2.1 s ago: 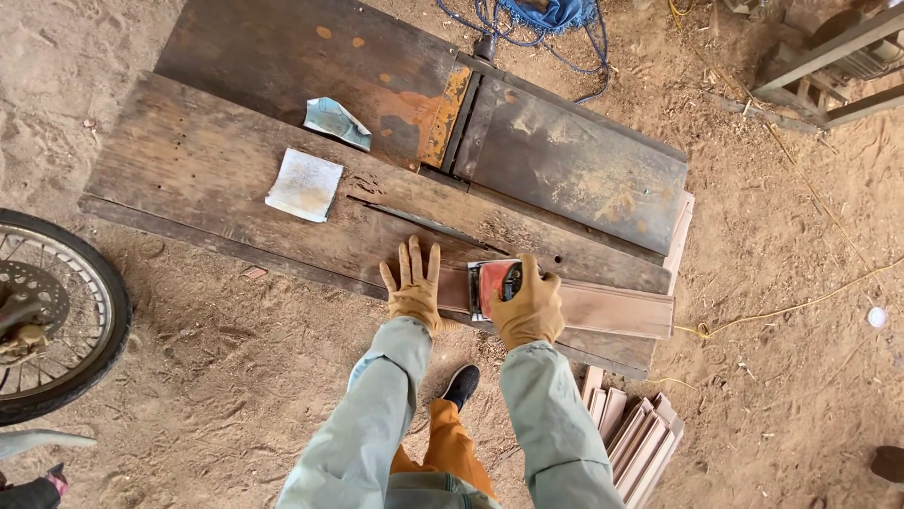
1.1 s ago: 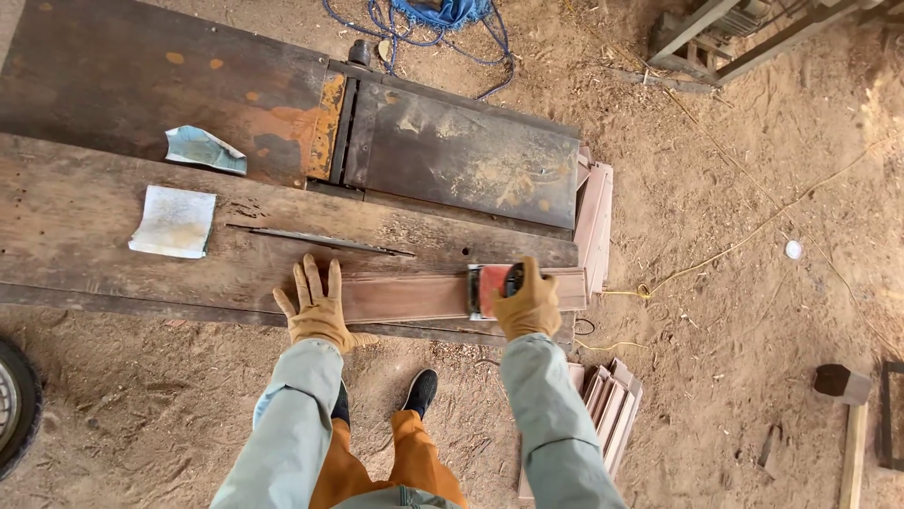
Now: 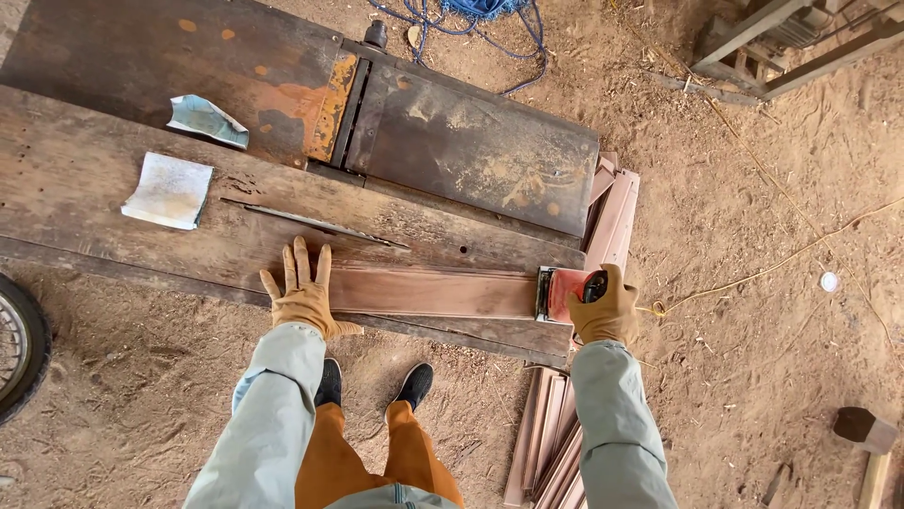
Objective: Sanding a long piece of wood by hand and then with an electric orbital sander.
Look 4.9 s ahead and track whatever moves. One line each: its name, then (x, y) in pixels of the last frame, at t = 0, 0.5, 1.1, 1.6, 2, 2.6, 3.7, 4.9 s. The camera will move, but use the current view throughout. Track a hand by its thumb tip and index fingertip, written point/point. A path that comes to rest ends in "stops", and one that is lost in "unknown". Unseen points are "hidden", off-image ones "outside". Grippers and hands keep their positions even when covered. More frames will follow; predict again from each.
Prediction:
red and black electric sander: (568, 296) (544, 289) (515, 286) (477, 288) (438, 286) (375, 286) (425, 280) (619, 296)
long reddish wooden plank: (444, 293) (437, 290) (434, 290) (430, 290) (425, 292) (426, 292) (434, 286) (437, 300)
left hand: (365, 334)/(323, 244) (363, 329)/(322, 242) (360, 331)/(319, 240) (348, 329)/(317, 240) (353, 328)/(315, 239) (323, 313)/(311, 238) (353, 326)/(311, 233) (435, 336)/(425, 260)
right hand: (574, 295)/(600, 268) (547, 290)/(576, 259) (518, 287)/(545, 255) (477, 288)/(504, 257) (438, 286)/(465, 252) (375, 286)/(401, 249) (422, 281)/(449, 247) (609, 310)/(626, 276)

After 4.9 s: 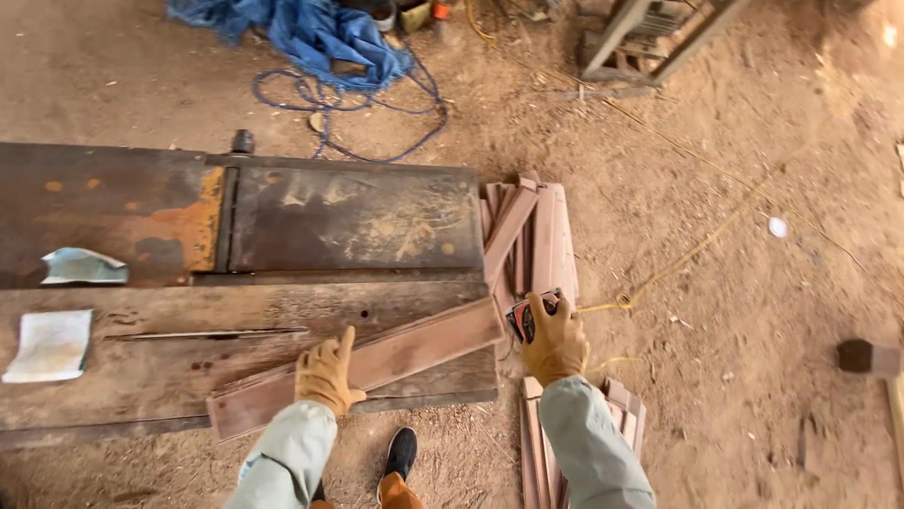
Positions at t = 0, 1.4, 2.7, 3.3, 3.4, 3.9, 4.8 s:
red and black electric sander: (533, 318) (609, 440) (387, 357) (322, 378) (315, 385) (421, 358) (484, 332)
long reddish wooden plank: (362, 366) (394, 358) (380, 361) (373, 365) (384, 365) (393, 364) (402, 362)
left hand: (369, 403)/(346, 329) (430, 382)/(436, 400) (300, 418)/(273, 365) (298, 418)/(266, 366) (303, 415)/(268, 365) (312, 434)/(281, 367) (310, 437)/(282, 366)
right hand: (528, 334)/(534, 297) (613, 452)/(631, 418) (388, 355)/(406, 320) (323, 376)/(341, 333) (316, 381)/(332, 337) (422, 354)/(437, 321) (486, 327)/(500, 303)

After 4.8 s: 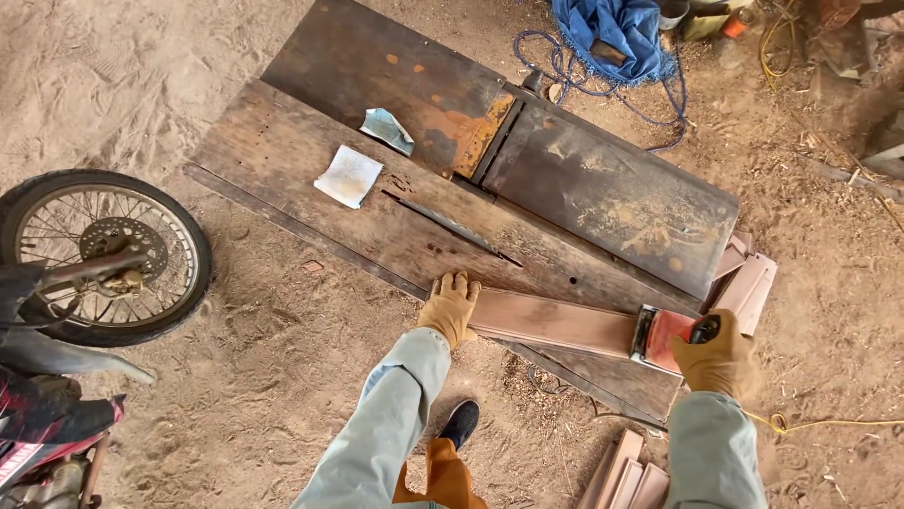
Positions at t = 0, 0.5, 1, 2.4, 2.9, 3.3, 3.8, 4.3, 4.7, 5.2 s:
red and black electric sander: (670, 339) (618, 328) (570, 317) (613, 322) (671, 334) (683, 333) (626, 319) (558, 303) (509, 295) (482, 295)
long reddish wooden plank: (576, 327) (565, 323) (558, 322) (539, 316) (550, 318) (553, 316) (548, 314) (543, 312) stops
left hand: (476, 345)/(477, 278) (475, 341)/(476, 277) (465, 339)/(470, 275) (449, 323)/(450, 265) (458, 332)/(451, 266) (462, 332)/(453, 266) (458, 334)/(450, 267) (454, 330)/(449, 264) stops
right hand: (676, 336)/(701, 322) (623, 324)/(652, 303) (573, 314)/(604, 289) (619, 319)/(649, 296) (681, 327)/(705, 314) (691, 328)/(719, 311) (633, 316)/(659, 290) (563, 299)/(587, 268) (513, 290)/(536, 261) (478, 286)/(508, 266)

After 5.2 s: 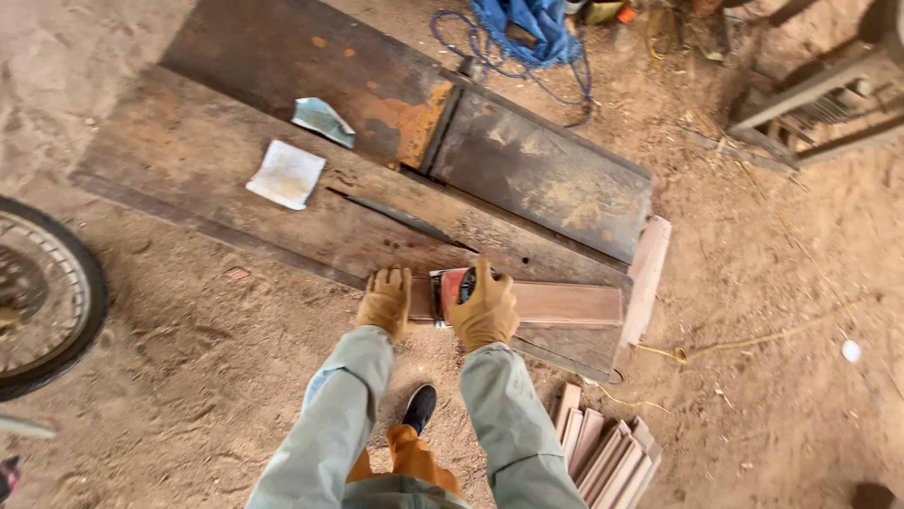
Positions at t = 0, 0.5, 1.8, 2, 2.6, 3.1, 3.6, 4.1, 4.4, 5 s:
red and black electric sander: (456, 294) (541, 296) (575, 295) (556, 295) (501, 290) (458, 289) (532, 288) (594, 295) (610, 294) (622, 292)
left hand: (420, 335)/(407, 265) (426, 335)/(408, 264) (421, 332)/(410, 264) (430, 333)/(413, 260) (422, 329)/(411, 262) (407, 312)/(402, 261) (422, 332)/(403, 260) (430, 331)/(409, 260) stops
right hand: (451, 285)/(478, 262) (537, 287)/(565, 267) (579, 294)/(600, 263) (561, 294)/(581, 261) (502, 290)/(522, 255) (455, 281)/(476, 258) (536, 288)/(558, 260) (596, 295)/(622, 267) (614, 290)/(637, 267) (625, 290)/(653, 263)

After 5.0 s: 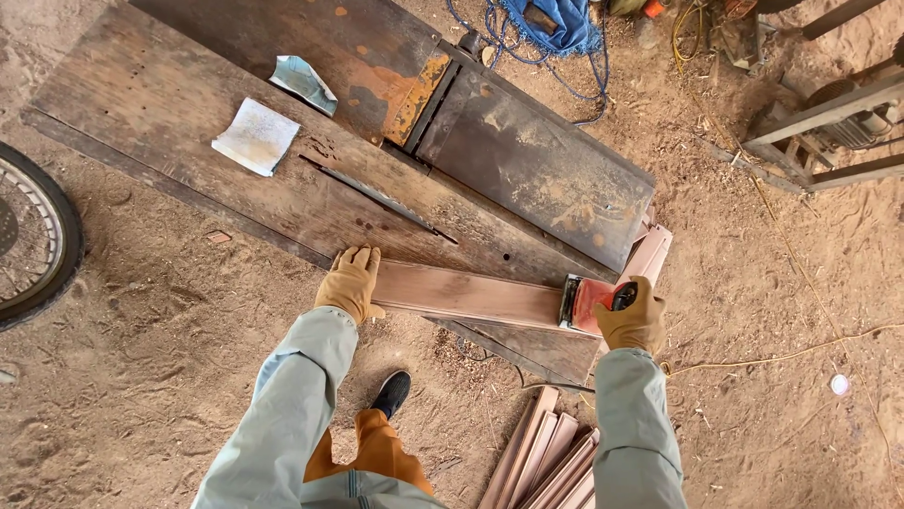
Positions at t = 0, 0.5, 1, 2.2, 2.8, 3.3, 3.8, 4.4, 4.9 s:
red and black electric sander: (595, 305) (555, 300) (568, 303) (559, 302) (487, 285) (434, 279) (412, 278) (415, 283) (532, 305)
long reddish wooden plank: (476, 296) (471, 295) (476, 297) (475, 295) (468, 294) (464, 293) (467, 295) (456, 297) (459, 294)
left hand: (388, 323)/(374, 245) (386, 322)/(372, 245) (386, 324)/(372, 247) (388, 326)/(374, 249) (380, 314)/(372, 244) (377, 316)/(369, 243) (364, 255)/(364, 237) (354, 288)/(356, 241) (355, 313)/(358, 243)
right hand: (597, 304)/(631, 279) (557, 300)/(587, 271) (571, 302)/(602, 277) (562, 302)/(591, 272) (488, 288)/(516, 254) (437, 283)/(466, 245) (412, 281)/(442, 248) (415, 281)/(443, 254) (535, 306)/(566, 282)

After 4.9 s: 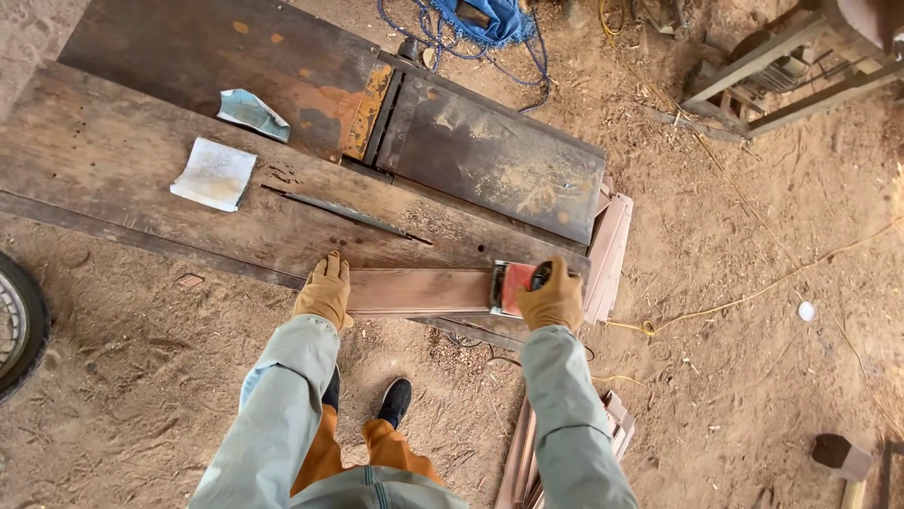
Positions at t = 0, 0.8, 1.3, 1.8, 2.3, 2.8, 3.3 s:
red and black electric sander: (520, 288) (579, 288) (550, 284) (487, 280) (434, 283) (383, 286) (371, 287)
left hand: (351, 328)/(342, 259) (357, 327)/(347, 260) (357, 324)/(346, 258) (356, 311)/(344, 253) (350, 321)/(341, 260) (348, 302)/(347, 260) (341, 307)/(345, 262)
right hand: (523, 288)/(548, 261) (586, 284)/(611, 260) (553, 285)/(576, 256) (489, 281)/(511, 248) (436, 285)/(458, 244) (385, 288)/(402, 248) (372, 284)/(393, 247)

